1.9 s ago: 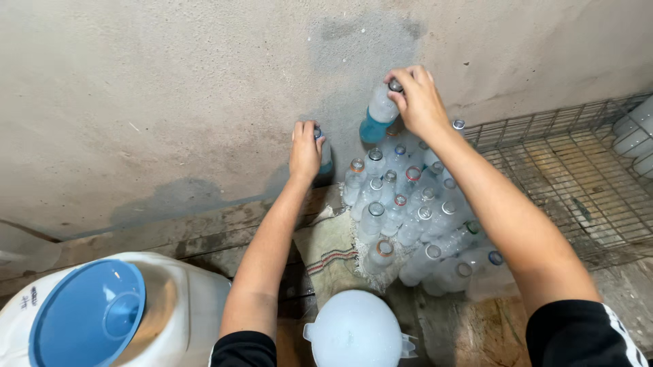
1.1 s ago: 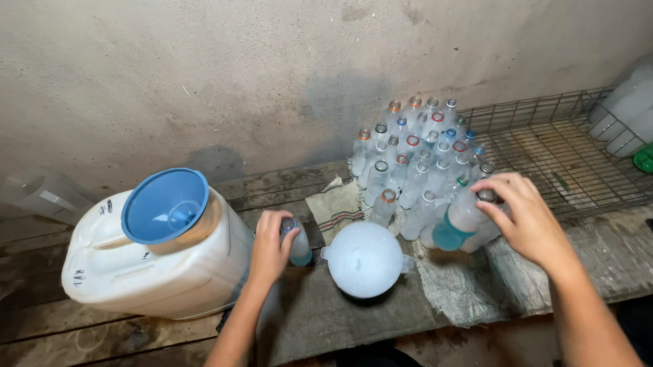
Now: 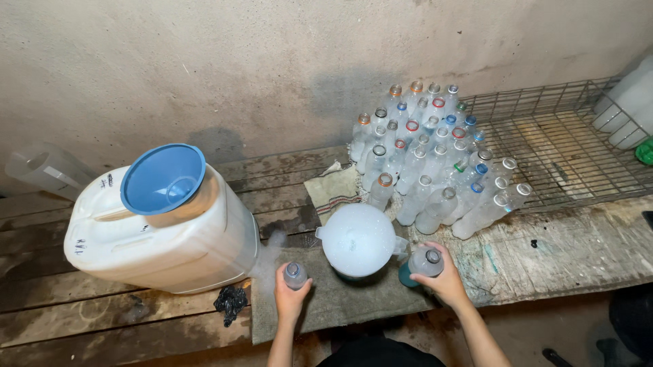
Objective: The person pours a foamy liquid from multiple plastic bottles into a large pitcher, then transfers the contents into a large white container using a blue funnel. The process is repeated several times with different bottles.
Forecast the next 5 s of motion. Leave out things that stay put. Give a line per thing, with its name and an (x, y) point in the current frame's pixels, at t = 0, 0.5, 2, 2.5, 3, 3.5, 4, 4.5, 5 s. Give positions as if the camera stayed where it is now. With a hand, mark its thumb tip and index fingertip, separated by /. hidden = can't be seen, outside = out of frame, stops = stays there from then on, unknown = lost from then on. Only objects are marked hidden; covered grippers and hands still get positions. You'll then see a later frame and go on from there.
small clear bottle with blue neck ring: (295, 277) (291, 264) (279, 232) (275, 226) (272, 219) (269, 217) stops
large clear bottle with black neck ring: (421, 266) (429, 255) (470, 192) (470, 182) (468, 173) (465, 170) (462, 165) (463, 162) (463, 157)
left hand: (312, 280)/(291, 263) (303, 274)/(283, 250) (293, 226)/(309, 214) (290, 222)/(307, 210) (290, 216)/(306, 204) (287, 213)/(303, 203) (289, 211)/(305, 201) stops
right hand: (409, 277)/(426, 243) (411, 262)/(433, 233) (441, 197)/(421, 189) (439, 190)/(417, 182) (435, 183)/(412, 179) (431, 178)/(407, 177) (424, 176)/(403, 175) (420, 174)/(402, 174) (415, 172)/(400, 172)

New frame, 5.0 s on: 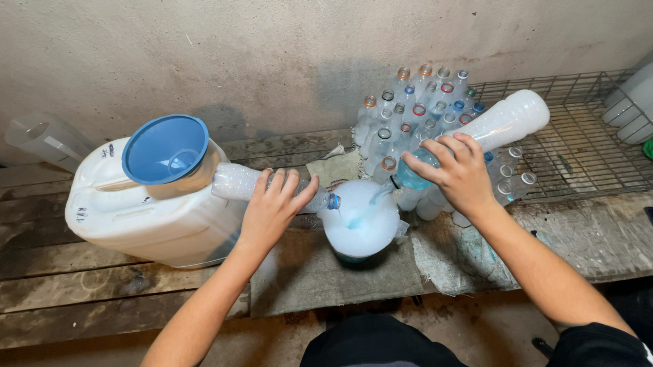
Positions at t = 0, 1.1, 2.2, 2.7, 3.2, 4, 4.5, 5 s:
small clear bottle with blue neck ring: (273, 190) (264, 189) (321, 131) (342, 95) (350, 110) (349, 116) (356, 109) (353, 116)
large clear bottle with black neck ring: (473, 141) (484, 134) (454, 110) (399, 50) (377, 90) stops
left hand: (298, 189)/(313, 179) (291, 187)/(309, 178) (339, 139)/(312, 112) (352, 103)/(333, 82) (355, 118)/(344, 97) (346, 119)/(337, 100) (351, 116)/(347, 103) (355, 123)/(351, 104)
right hand: (423, 155)/(407, 155) (424, 152)/(410, 151) (432, 112)/(491, 69) (386, 55)/(419, 19) (374, 99)/(381, 70) (385, 89)/(387, 69) (414, 118)/(417, 95) (401, 130)/(401, 112)

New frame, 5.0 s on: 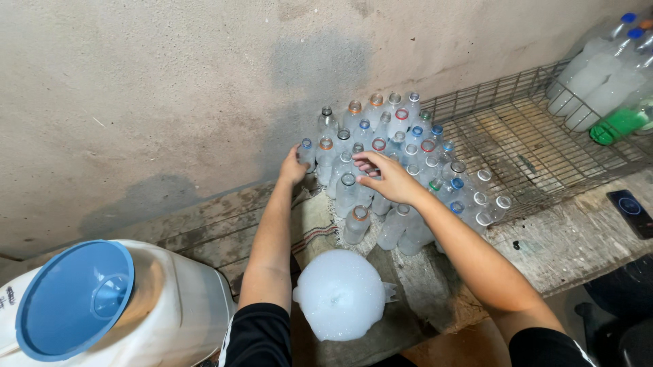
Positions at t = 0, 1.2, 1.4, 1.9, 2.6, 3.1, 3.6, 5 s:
large translucent pitcher: (341, 296) (341, 296) (341, 296) (341, 296) (341, 296) (336, 293) (328, 302) outside
left hand: (310, 163)/(301, 143) (307, 158)/(311, 147) (307, 159)/(318, 147) (299, 163)/(310, 150) (279, 245)/(288, 237) (273, 300)/(293, 279) (268, 320)/(283, 292) outside
right hand: (358, 180)/(353, 159) (359, 194)/(355, 175) (361, 197)/(358, 179) (354, 205)/(350, 186) (389, 262)/(380, 258) (377, 292)/(373, 270) (365, 301)/(360, 275) outside/(304, 357)

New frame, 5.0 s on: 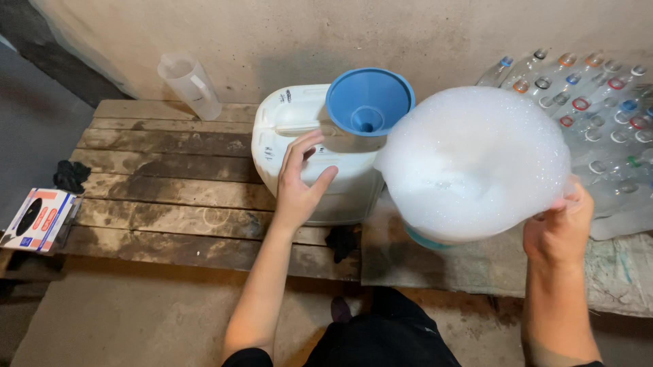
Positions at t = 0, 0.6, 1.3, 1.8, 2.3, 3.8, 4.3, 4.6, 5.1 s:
large translucent pitcher: (469, 171) (471, 105) (469, 90) (471, 85) (473, 85) (479, 82) (482, 79) (482, 72) (482, 61)
left hand: (332, 167)/(323, 139) (354, 138)/(339, 113) (354, 141)/(337, 123) (356, 142)/(338, 120) stops
right hand: (558, 207)/(545, 212) (552, 82)/(553, 82) (518, 54)/(534, 59) (501, 51)/(555, 53) (500, 53)/(546, 56) (484, 51)/(517, 45) (495, 47)/(546, 49) (506, 35)/(576, 33) (502, 43)/(564, 33)

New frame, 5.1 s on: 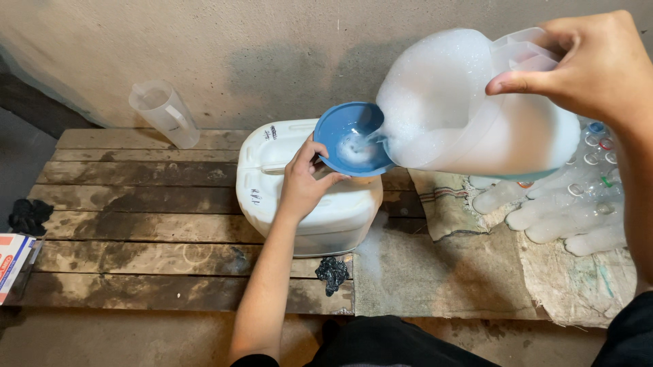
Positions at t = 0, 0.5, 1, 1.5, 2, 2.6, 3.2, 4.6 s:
large translucent pitcher: (474, 108) (476, 100) (477, 96) (479, 93) (477, 93) (476, 90) (471, 86) (479, 67)
right hand: (490, 86)/(549, 77) (487, 78)/(519, 60) (482, 83)/(560, 69) (483, 87)/(560, 66) (480, 98)/(530, 62) (477, 94)/(550, 65) (474, 107)/(524, 63) (459, 118)/(520, 72)

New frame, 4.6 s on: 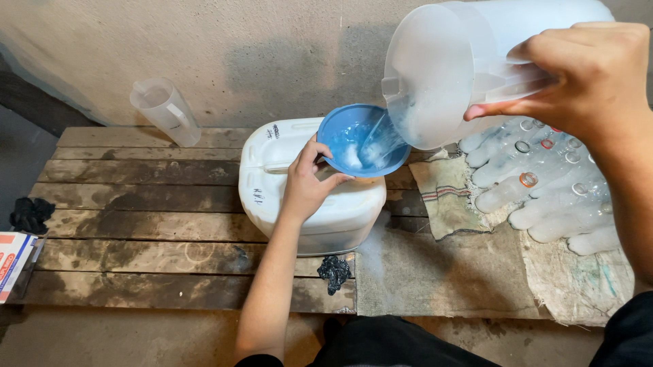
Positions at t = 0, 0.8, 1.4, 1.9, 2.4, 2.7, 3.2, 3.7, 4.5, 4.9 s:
large translucent pitcher: (486, 66) (485, 56) (480, 59) (474, 58) (469, 67) (481, 76) (491, 81) (507, 131) (476, 198) (464, 211)
left hand: (351, 175)/(331, 158) (350, 176)/(330, 160) (351, 177)/(330, 160) (351, 175)/(329, 158) (350, 175)/(326, 158) (350, 174)/(324, 158) (348, 173)/(324, 156) (347, 175)/(322, 157) (341, 177)/(317, 156) (344, 176)/(324, 158)
right hand: (465, 117)/(528, 71) (457, 113)/(523, 72) (460, 128)/(513, 87) (464, 118)/(524, 73) (494, 91)/(580, 85) (519, 87)/(585, 86) (534, 95)/(588, 75) (583, 161)/(609, 137) (556, 237)/(555, 210) (539, 250)/(537, 224)

